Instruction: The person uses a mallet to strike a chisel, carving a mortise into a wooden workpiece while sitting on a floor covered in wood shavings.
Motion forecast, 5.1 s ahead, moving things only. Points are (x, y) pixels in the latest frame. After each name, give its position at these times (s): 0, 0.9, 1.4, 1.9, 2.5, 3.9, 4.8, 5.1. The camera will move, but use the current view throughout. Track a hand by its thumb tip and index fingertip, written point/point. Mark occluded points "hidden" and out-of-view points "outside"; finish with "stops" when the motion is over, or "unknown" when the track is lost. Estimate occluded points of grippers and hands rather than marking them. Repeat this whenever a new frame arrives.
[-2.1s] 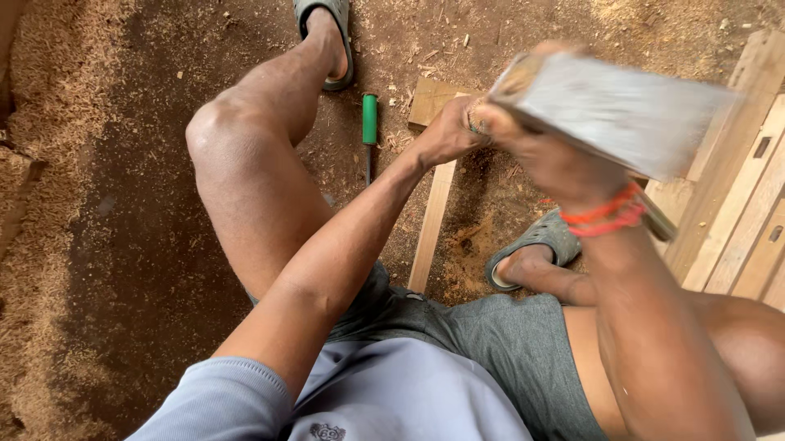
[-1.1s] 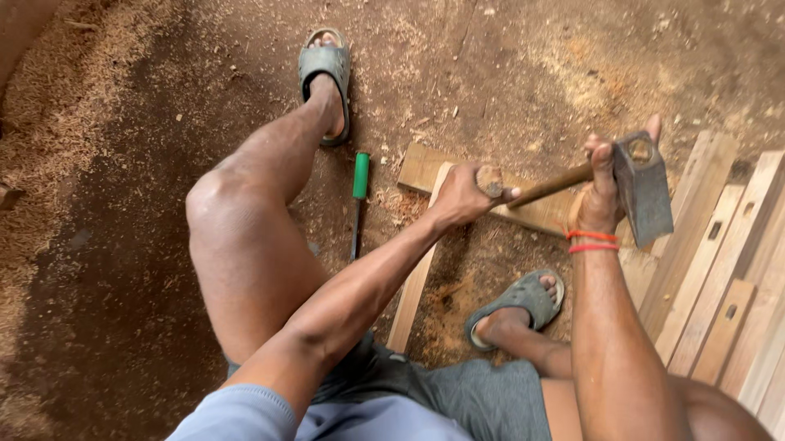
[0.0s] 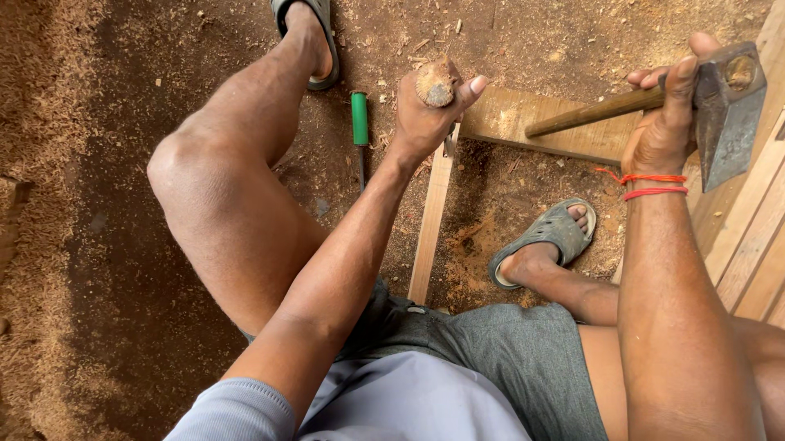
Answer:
steel adze hammer with wooden handle: (721, 110) (571, 111) (608, 114) (632, 148) (627, 108) (685, 104) (628, 87) (620, 89)
dark green chisel with frayed wooden butt: (438, 91) hidden hidden hidden (474, 131) (506, 80) (516, 80) (517, 76)
left hand: (479, 84)/(456, 103) (502, 114)/(492, 111) (497, 118)/(498, 107) (490, 123)/(491, 114) (506, 134)/(493, 124) (535, 108)/(521, 82) (542, 107)/(532, 64) (545, 104)/(529, 56)
right hand: (685, 68)/(694, 43) (483, 131)/(495, 111) (458, 135)/(492, 92) (454, 131)/(494, 71) (526, 105)/(564, 30) (650, 72)/(655, 50) (656, 70)/(659, 44) (656, 70)/(638, 81)

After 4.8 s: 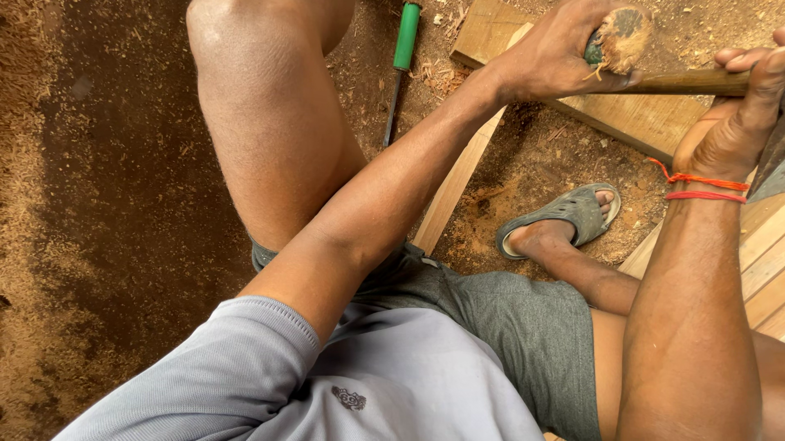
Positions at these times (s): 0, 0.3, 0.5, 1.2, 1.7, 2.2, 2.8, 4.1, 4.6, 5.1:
steel adze hammer with wooden handle: (724, 83) (715, 84) (712, 80) (693, 96) (713, 89) (669, 84) (661, 88) outside (778, 109) (784, 116)
dark green chisel with frayed wooden butt: (616, 44) (615, 41) (619, 44) (586, 56) hidden hidden hidden outside (628, 65) (620, 57)
left hand: (634, 82)/(640, 29) (636, 81)/(637, 20) (637, 81)/(635, 35) (614, 85)/(620, 22) (619, 75)/(618, 41) unknown
right hand: (770, 69)/(773, 42) (769, 69)/(735, 79) (766, 66)/(732, 84) (588, 108)/(625, 70) (583, 84)/(610, 71) (555, 71)/(598, 45) (546, 72)/(620, 15) (775, 66)/outside (743, 56)/(731, 42) (751, 55)/(711, 61)

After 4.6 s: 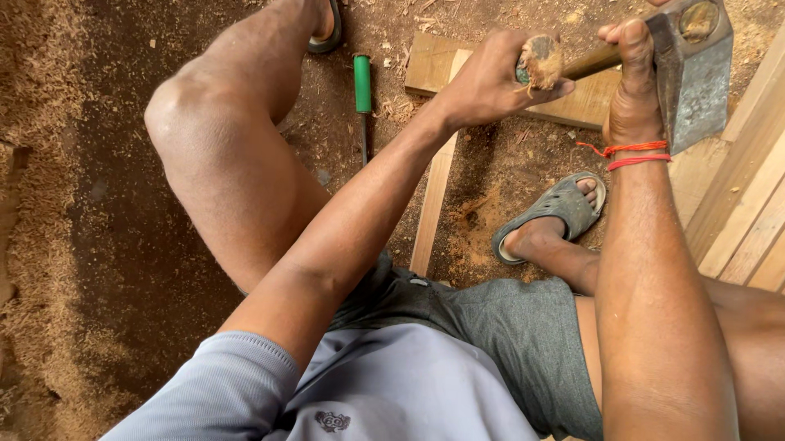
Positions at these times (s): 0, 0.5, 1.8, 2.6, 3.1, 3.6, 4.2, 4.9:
steel adze hammer with wooden handle: (689, 71) (695, 76) (578, 71) (643, 80) (624, 69) (613, 74) (706, 70) (691, 81)
dark green chisel with frayed wooden butt: (537, 64) (533, 56) hidden (480, 90) (470, 93) (483, 97) (497, 95) (535, 60)
left hand: (573, 91)/(547, 77) (566, 85)/(556, 38) (527, 87)/(519, 63) (498, 105)/(496, 75) (488, 108)/(489, 87) (504, 111)/(491, 100) (533, 114)/(502, 112) (571, 81)/(542, 75)
right hand: (638, 33)/(632, 20) (643, 31)/(617, 41) (475, 94)/(507, 80) (471, 97)/(489, 67) (474, 81)/(511, 32) (505, 74)/outside (653, 34)/(667, 6) (633, 32)/(619, 31)

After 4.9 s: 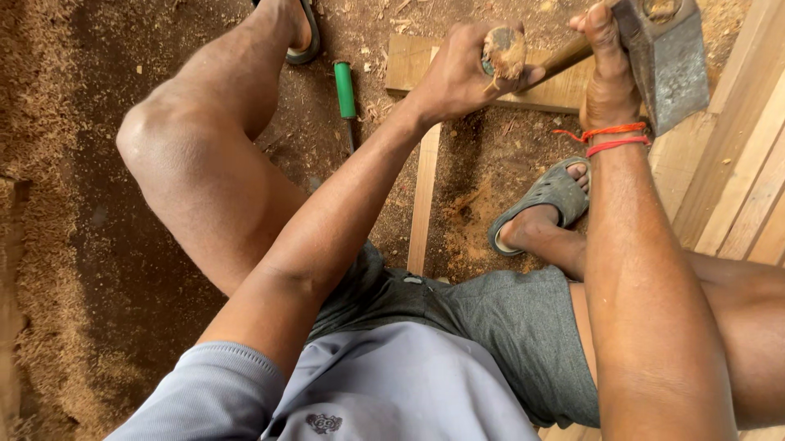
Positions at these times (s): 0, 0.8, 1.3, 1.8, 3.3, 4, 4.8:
steel adze hammer with wooden handle: (665, 61) (666, 71) (637, 87) (538, 74) (539, 56) (684, 36) (688, 30)
dark green chisel with frayed wooden butt: (502, 56) hidden hidden hidden (452, 110) (371, 71) (391, 178)
right hand: (599, 18)/(587, 17) (594, 32)/(592, 15) (496, 89)/(528, 77) (452, 98)/(481, 57) (439, 78)/(468, 8) outside (640, 5)/outside

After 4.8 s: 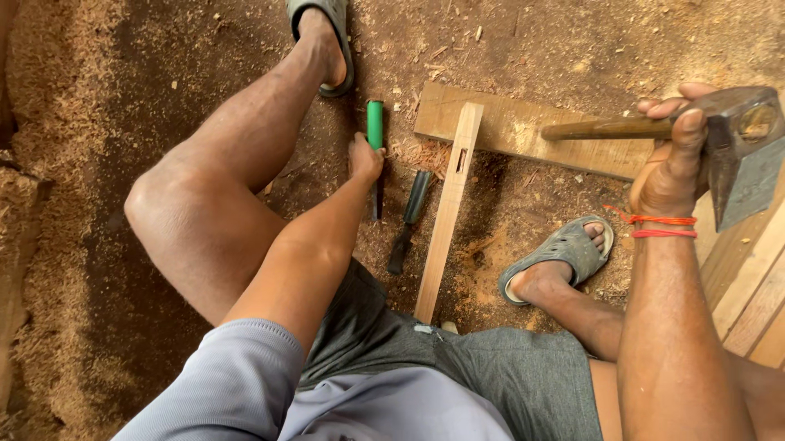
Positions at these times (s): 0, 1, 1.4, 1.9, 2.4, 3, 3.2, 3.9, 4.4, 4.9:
steel adze hammer with wooden handle: (738, 149) (735, 158) (729, 160) (710, 158) (712, 150) (738, 189) (733, 195) (735, 197) (588, 139) (574, 167)
bright green-handled chisel: (374, 149) (471, 115) (476, 133) (487, 153) (490, 150) (495, 152) (495, 152) (506, 153) hidden hidden
left hand: (381, 151)/(365, 140) (497, 87)/(482, 86) (506, 102)/(489, 109) (518, 117)/(496, 123) (523, 119)/(499, 126) (527, 117)/(504, 121) (527, 116)/(506, 116) (539, 118)/(520, 114) (524, 131)/(526, 121) (507, 156)/(502, 123)
right hand: (692, 120)/(691, 95) (684, 120)/(684, 96) (670, 120)/(673, 95) (635, 122)/(648, 91) (583, 125)/(588, 126) (593, 164)/(600, 145) (589, 175)/(600, 158) (587, 193)/(612, 185) (491, 168)/(531, 142) (481, 187)/(505, 154)

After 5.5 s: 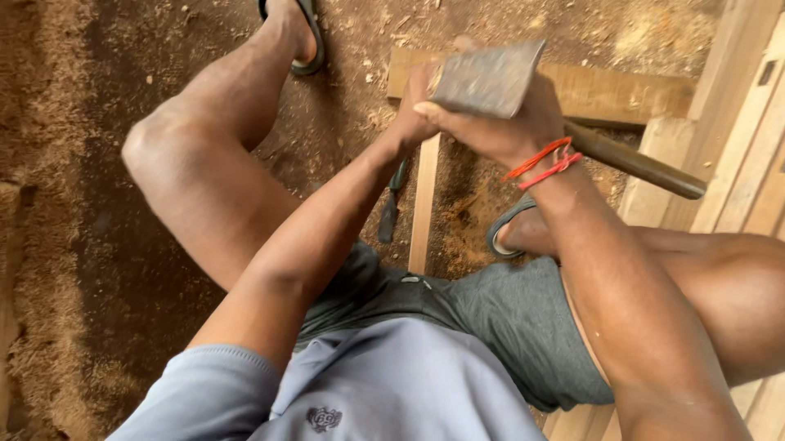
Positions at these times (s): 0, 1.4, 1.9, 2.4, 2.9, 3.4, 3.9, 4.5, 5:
steel adze hammer with wooden handle: (486, 80) (582, 139) (531, 95) (604, 69) (631, 56) (625, 65) (567, 14) (459, 87) (471, 81)
bright green-handled chisel: hidden hidden (439, 87) (416, 69) (402, 79) (404, 83) (432, 88) hidden hidden
left hand: (458, 111)/(443, 66) (458, 125)/(454, 100) (464, 92)/(453, 93) (480, 73)/(457, 74) (426, 45)/(421, 63) (429, 51)/(421, 68) (466, 85)/(455, 60) (467, 102)/(464, 84) (462, 99)/(462, 87)
right hand: (418, 120)/(456, 59) (416, 141)/(432, 83) (439, 113)/(465, 30) (551, 40)/(560, 24) (580, 25)/(585, 12) (574, 34)/(582, 19) (426, 84)/(468, 50) (411, 112)/(429, 79) (412, 106)/(433, 73)

